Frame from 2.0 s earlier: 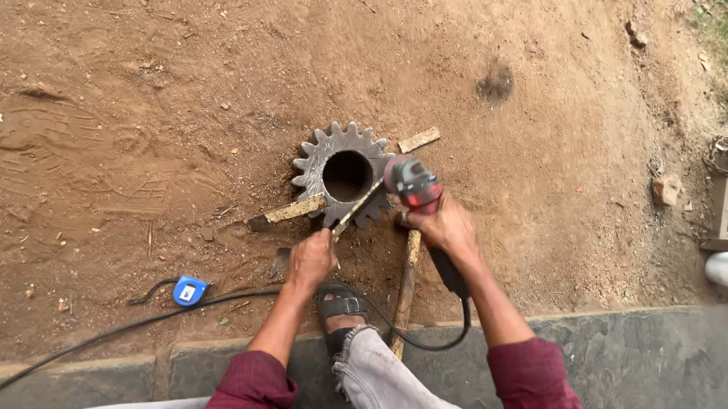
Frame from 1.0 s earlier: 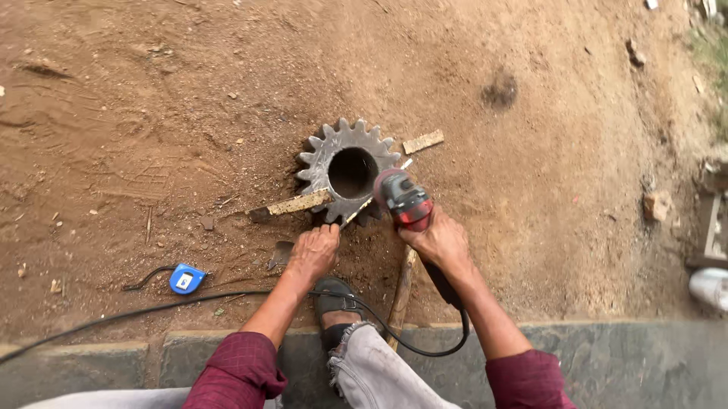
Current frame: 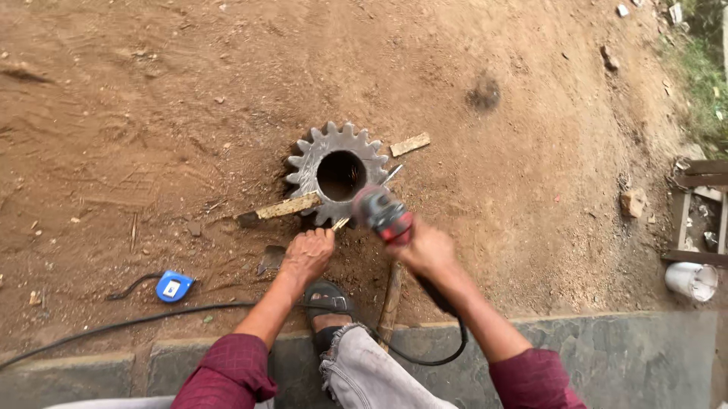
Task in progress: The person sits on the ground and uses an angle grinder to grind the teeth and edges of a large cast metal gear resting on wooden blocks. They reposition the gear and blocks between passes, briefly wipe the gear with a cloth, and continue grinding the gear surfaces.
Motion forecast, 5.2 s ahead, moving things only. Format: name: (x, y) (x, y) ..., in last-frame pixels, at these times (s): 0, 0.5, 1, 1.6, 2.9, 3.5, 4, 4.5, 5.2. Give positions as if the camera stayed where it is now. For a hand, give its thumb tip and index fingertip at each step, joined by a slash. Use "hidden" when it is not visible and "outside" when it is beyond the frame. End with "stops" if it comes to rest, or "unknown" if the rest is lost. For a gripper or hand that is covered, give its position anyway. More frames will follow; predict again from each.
red and black angle grinder: (404, 240) (403, 234) (398, 235) (402, 238) (414, 210) (415, 228) (420, 228) (420, 231) (397, 226)
long dark metal strip with yellowish end: (364, 201) (357, 199) (351, 200) (354, 203) (348, 203) (352, 215) (356, 212) (355, 213) (337, 213)
left hand: (322, 244)/(323, 237) (313, 242)/(314, 235) (310, 240)/(311, 235) (309, 247)/(311, 241) (313, 242)/(306, 248) (310, 246)/(309, 247) (322, 246)/(317, 247) (311, 246)/(313, 244) (315, 235)/(312, 240)
right hand: (390, 246)/(412, 222) (389, 240)/(406, 217) (385, 241)/(400, 219) (387, 243)/(407, 223) (403, 210)/(420, 191) (400, 236)/(420, 219) (407, 235)/(420, 221) (407, 237)/(423, 217) (386, 224)/(409, 215)

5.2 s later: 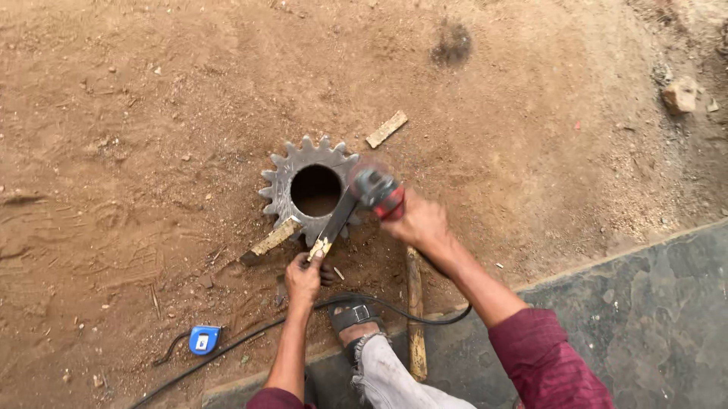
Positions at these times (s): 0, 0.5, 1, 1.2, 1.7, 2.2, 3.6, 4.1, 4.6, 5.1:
red and black angle grinder: (397, 212) (401, 202) (396, 203) (384, 228) (408, 203) (430, 183) (473, 252) (425, 247) (409, 234) (405, 228)
long dark metal strip with yellowish end: (338, 217) (340, 213) (341, 213) (339, 216) (340, 212) (338, 212) (332, 231) (346, 239) (348, 239) (349, 233)
left hand: (321, 246)/(323, 251) (323, 244)/(321, 249) (323, 243)/(321, 249) (324, 242)/(322, 248) (323, 243)/(323, 250) (335, 261)/(331, 264) (343, 261)/(330, 260) (353, 264)/(337, 267) (349, 264)/(334, 260) (349, 260)/(333, 254)
right hand: (384, 215)/(407, 197) (383, 207)/(403, 188) (372, 201)/(399, 181) (366, 234)/(392, 200) (388, 212)/(407, 188) (404, 182)/(427, 174) (457, 247)/(477, 240) (409, 254)/(432, 230) (392, 241)/(405, 218) (394, 237)/(415, 212)

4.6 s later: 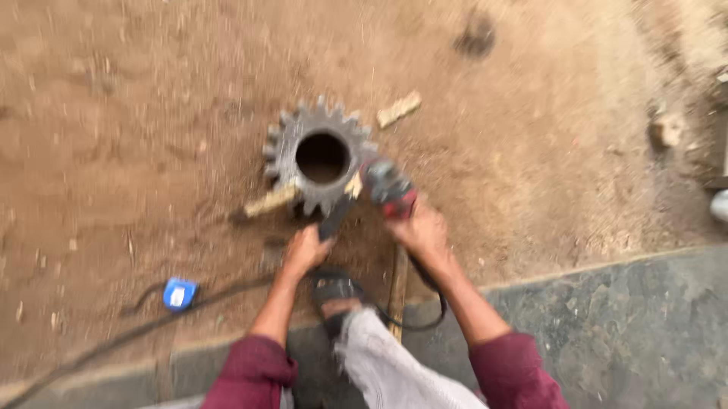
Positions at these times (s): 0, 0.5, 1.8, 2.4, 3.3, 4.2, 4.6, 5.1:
red and black angle grinder: (404, 216) (400, 210) (401, 208) (398, 209) (400, 214) (394, 212) (393, 212) (377, 229)
left hand: (337, 236)/(321, 231) (338, 233)/(322, 224) (338, 235)/(315, 215) (336, 235)/(315, 209) (337, 231)/(319, 215) stops
right hand: (386, 220)/(402, 199) (388, 216)/(412, 196) (385, 215)/(405, 194) (382, 215)/(401, 196) (387, 217)/(407, 195) (378, 220)/(400, 200) (378, 219)/(403, 197) (373, 230)/(396, 203)

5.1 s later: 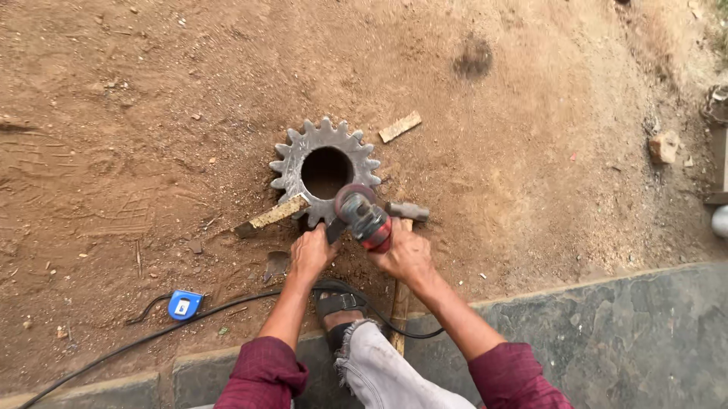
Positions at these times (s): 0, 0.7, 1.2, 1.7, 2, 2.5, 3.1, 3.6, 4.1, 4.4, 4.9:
red and black angle grinder: (380, 242) (385, 230) (395, 215) (403, 226) (435, 243) (432, 245) (422, 238) (398, 224) (435, 239) (450, 252) (450, 260)
long dark metal strip with yellowish end: (344, 219) (342, 217) (344, 219) (328, 223) (323, 226) (335, 236) (334, 215) (334, 217) (334, 208) (325, 217) (325, 213)
left hand: (338, 241)/(324, 231) (332, 244)/(318, 232) (334, 244)/(320, 231) (336, 245)/(316, 229) (324, 249)/(308, 238) (318, 238)/(324, 244) (332, 248)/(313, 248) (320, 254)/(310, 240) (327, 247)/(307, 231) (301, 229)/(302, 230) (292, 230)/(293, 229)
right hand: (376, 243)/(398, 216) (374, 228)/(397, 203) (380, 223)/(402, 206) (390, 229)/(413, 213) (417, 239)/(439, 229) (414, 246)/(436, 231) (403, 241)/(433, 219) (381, 231)/(406, 208) (415, 234)/(437, 221) (434, 244)/(452, 233) (436, 253)/(452, 243)

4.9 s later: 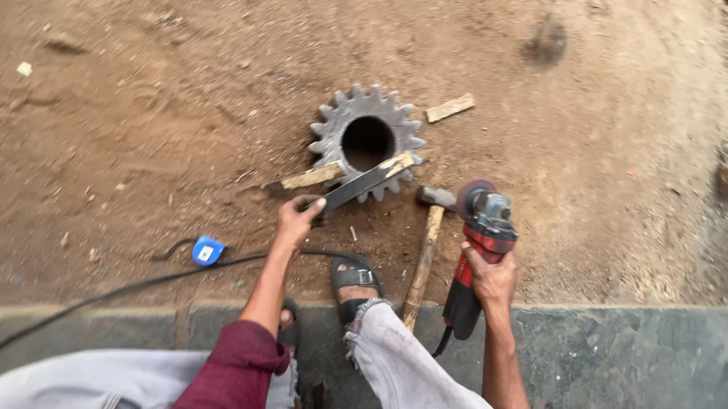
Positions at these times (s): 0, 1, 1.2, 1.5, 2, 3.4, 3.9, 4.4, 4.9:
red and black angle grinder: (479, 256) (477, 247) (474, 246) (499, 254) hidden outside outside outside outside
long dark metal strip with yellowish end: (362, 184) (357, 187) (357, 187) (357, 187) (357, 187) (358, 195) (350, 191) (351, 192) (366, 200)
left hand: (323, 195)/(324, 195) (417, 298)/(449, 280) (417, 298)/(449, 279) (469, 309)/(461, 258) (403, 106)/(432, 126) (323, 185)/(321, 175) (316, 199)/(319, 207) (314, 197)/(313, 198) (337, 203)/(341, 209)
right hand: (465, 246)/(484, 239) (488, 232)/(490, 228) (489, 230)/(483, 229) (513, 248)/(501, 236) (534, 114)/(526, 102) outside outside outside outside

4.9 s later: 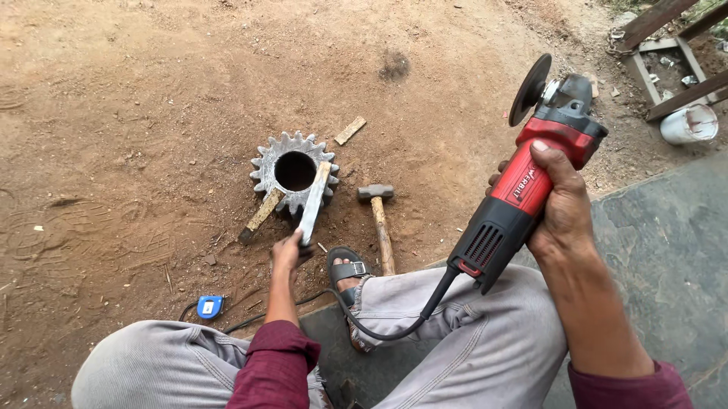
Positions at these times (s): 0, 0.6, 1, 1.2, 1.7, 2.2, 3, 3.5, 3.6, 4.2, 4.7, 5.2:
red and black angle grinder: (527, 182) (542, 185) (541, 188) (541, 187) (538, 188) (533, 182) (480, 156) (492, 161) (497, 161) (502, 154) (504, 158) (508, 166)
long dark metal strip with yellowish end: (314, 203) (327, 175) (332, 179) (330, 179) (325, 180) (310, 180) stops
left hand: (301, 223)/(308, 229) (326, 181)/(338, 187) (327, 183)/(342, 192) (327, 182)/(342, 191) (323, 200)/(334, 207) (310, 253)/(302, 263) (231, 171)/(256, 170) (220, 200)/(233, 185) (230, 198)/(238, 186) (225, 186)/(231, 183) (201, 185)/(241, 188) (179, 201)/(249, 184)
right hand: (539, 150)/(525, 144) (552, 153)/(537, 149) (556, 161)/(539, 157) (556, 161)/(540, 159) (552, 156)/(534, 152) (543, 150)/(527, 149) (487, 123)/(474, 114) (504, 122)/(493, 119) (507, 126)/(498, 122) (511, 123)/(506, 119) (510, 124)/(504, 117) (511, 135)/(507, 132)

